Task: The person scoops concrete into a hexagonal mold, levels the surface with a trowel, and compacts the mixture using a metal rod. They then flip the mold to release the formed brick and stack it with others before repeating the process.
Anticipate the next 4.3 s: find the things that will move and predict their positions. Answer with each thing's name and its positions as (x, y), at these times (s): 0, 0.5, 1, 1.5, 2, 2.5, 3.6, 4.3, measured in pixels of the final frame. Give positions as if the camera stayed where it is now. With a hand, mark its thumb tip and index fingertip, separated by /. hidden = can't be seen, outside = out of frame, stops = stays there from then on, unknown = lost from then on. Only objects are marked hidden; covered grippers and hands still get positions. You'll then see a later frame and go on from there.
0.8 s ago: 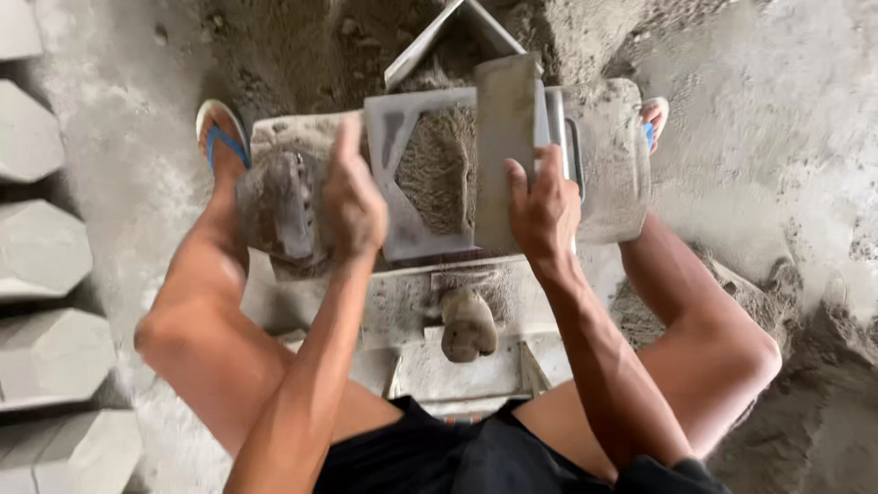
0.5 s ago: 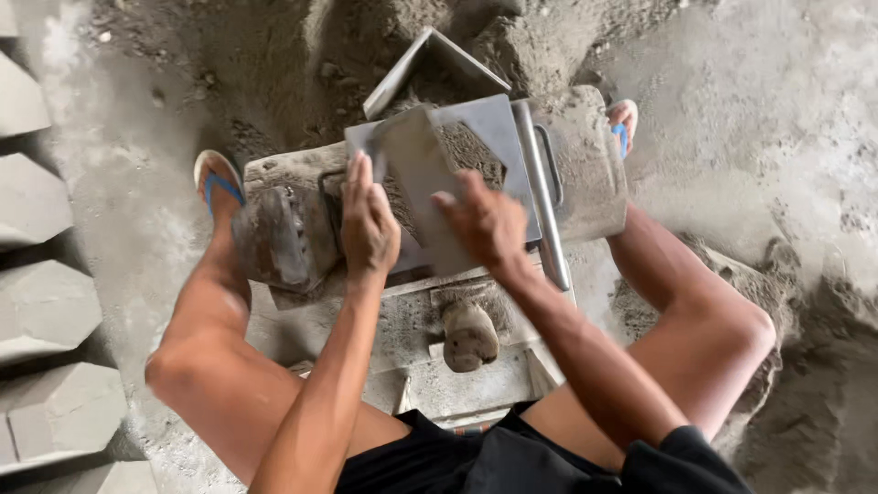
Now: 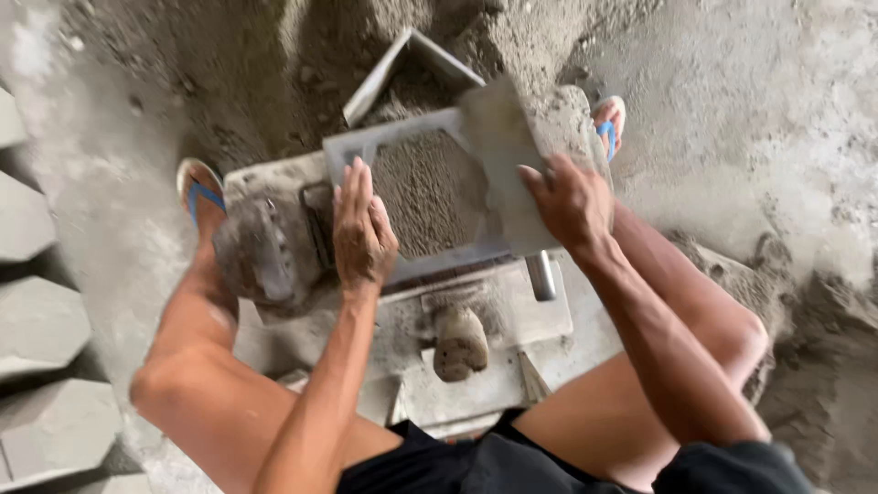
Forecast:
flat rectangular metal trowel: (510, 162) (792, 240) (796, 426) (777, 418) stops
hexagonal press lid with handle: (265, 250) (265, 250) (265, 250) (265, 250) (265, 250) (275, 246) (442, 193) (432, 209)
metal rod: (532, 233) (532, 233) (532, 233) (532, 233) (532, 233) (532, 233) (533, 201) (532, 118)
left hand: (374, 195)/(366, 159) (733, 228)/(742, 216) outside/(872, 419) (859, 289)/(825, 301) (294, 212)/(270, 205) (267, 226)/(237, 238) (473, 200)/(455, 172) (470, 221)/(430, 141)
right hand: (513, 170)/(538, 173) (841, 306)/outside (871, 469)/outside (862, 317)/(851, 337) (348, 212)/(335, 186) (387, 211)/(378, 183) (560, 191)/(560, 183) (512, 152)/(542, 87)

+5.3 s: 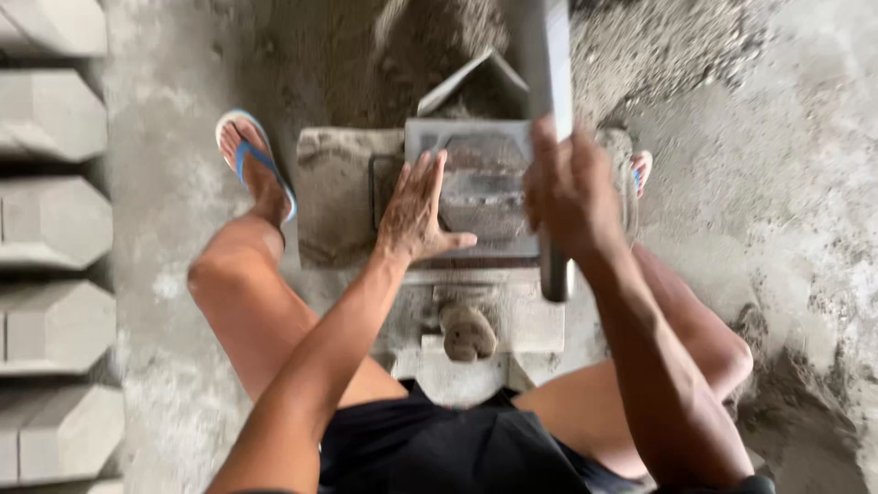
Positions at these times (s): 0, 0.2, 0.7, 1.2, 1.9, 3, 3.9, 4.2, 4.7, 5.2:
hexagonal press lid with handle: (483, 189) (483, 189) (483, 189) (483, 189) (483, 189) (483, 189) (483, 189) (483, 189) (478, 216) (480, 187)
metal rod: (553, 137) (550, 179) (497, 232) (514, 226) (505, 208) (499, 233) (635, 210) (636, 206) (629, 221) (629, 221)
square metal mold with hexagonal cavity: (477, 191) (477, 191) (477, 191) (477, 191) (477, 191) (477, 191) (477, 191) (477, 191) (474, 220) (479, 193)
left hand: (474, 249)/(442, 161) (474, 251)/(442, 161) (478, 250)/(445, 161) (479, 247)/(447, 159) (472, 248)/(444, 161) (479, 251)/(447, 163) (621, 193)/(630, 186) (575, 151)/(582, 142) (372, 175)/(382, 192) (379, 147)/(383, 173)
right hand: (539, 131)/(525, 161) (515, 183)/(507, 208) (488, 207)/(485, 237) (505, 208)/(504, 235) (500, 201)/(497, 229) (493, 215)/(491, 245) (630, 216)/(646, 224) (631, 208)/(656, 203) (566, 168)/(562, 170) (566, 155)/(561, 153)

